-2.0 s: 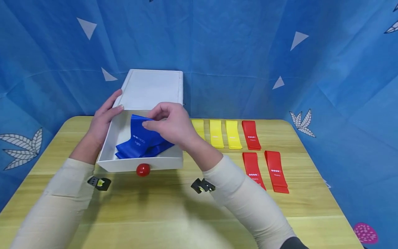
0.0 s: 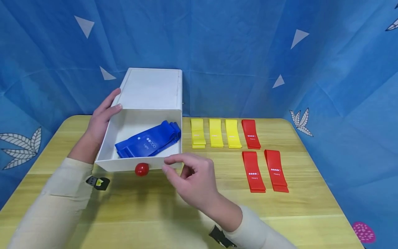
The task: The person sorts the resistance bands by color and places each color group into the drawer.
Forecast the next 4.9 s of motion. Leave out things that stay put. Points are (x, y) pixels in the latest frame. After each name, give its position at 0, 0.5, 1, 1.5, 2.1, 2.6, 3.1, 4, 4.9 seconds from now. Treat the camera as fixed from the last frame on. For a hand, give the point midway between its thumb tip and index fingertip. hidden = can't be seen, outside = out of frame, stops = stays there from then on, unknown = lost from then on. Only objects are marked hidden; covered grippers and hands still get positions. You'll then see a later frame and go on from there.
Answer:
white drawer with red knob: (141, 148) (141, 148) (140, 147) (140, 147) (142, 141) (143, 134) (145, 129) (147, 120) (149, 118)
right hand: (166, 164) (154, 172) (147, 172) (145, 170) (146, 160) (147, 149) (147, 140) (151, 125) (154, 124)

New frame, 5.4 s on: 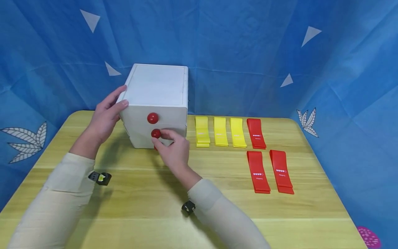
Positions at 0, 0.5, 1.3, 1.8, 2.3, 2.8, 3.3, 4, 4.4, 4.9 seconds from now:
white drawer with red knob: (154, 132) (155, 132) (155, 138) (153, 143) (153, 148) (152, 153) stops
right hand: (157, 134) (158, 134) (156, 145) (155, 154) (155, 164) (155, 174) (155, 180) (168, 188) (203, 160) (237, 139)

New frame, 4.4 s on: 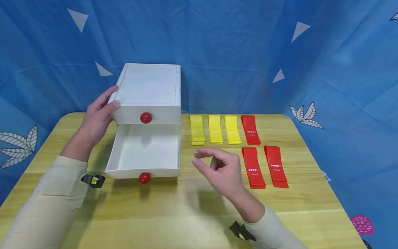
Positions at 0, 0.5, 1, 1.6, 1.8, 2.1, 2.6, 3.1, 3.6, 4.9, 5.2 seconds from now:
red resistance band: (252, 168) (252, 168) (252, 168) (253, 168) (253, 168) (253, 168) (251, 165) (244, 150) (230, 137) (145, 147) (132, 154)
right hand: (196, 157) (231, 135) (243, 139) (250, 148) (250, 149) (251, 151) (256, 149) (254, 139) (247, 125) (155, 135) (140, 140)

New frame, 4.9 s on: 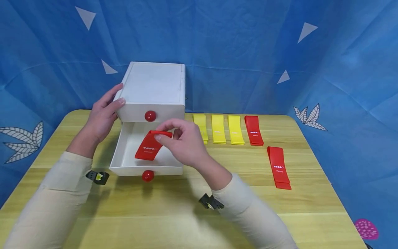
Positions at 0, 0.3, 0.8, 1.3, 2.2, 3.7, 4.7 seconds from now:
red resistance band: (150, 145) (137, 152) (150, 148) (158, 146) (162, 145) (158, 143) (158, 143)
right hand: (159, 133) (145, 138) (159, 132) (167, 131) (180, 126) (268, 131) (279, 148)

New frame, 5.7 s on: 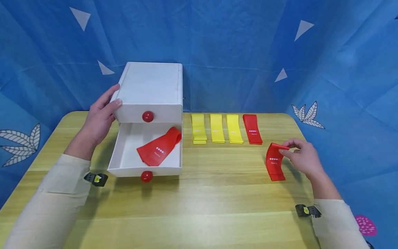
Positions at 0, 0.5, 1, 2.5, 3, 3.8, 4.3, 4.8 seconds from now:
red resistance band: (274, 160) (265, 149) (247, 137) (136, 147) (144, 146) (161, 149) stops
right hand: (281, 148) (278, 140) (262, 129) (145, 135) (151, 135) (169, 137) (173, 139) (196, 131)

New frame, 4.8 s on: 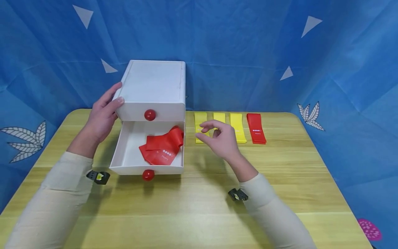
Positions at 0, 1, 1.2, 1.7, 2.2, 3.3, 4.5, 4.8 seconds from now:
red resistance band: (256, 129) (256, 129) (256, 129) (256, 129) (252, 127) (253, 128) (250, 136) (250, 143)
right hand: (200, 130) (248, 106) (253, 105) (255, 109) (255, 115) (261, 119) (267, 130) (269, 133)

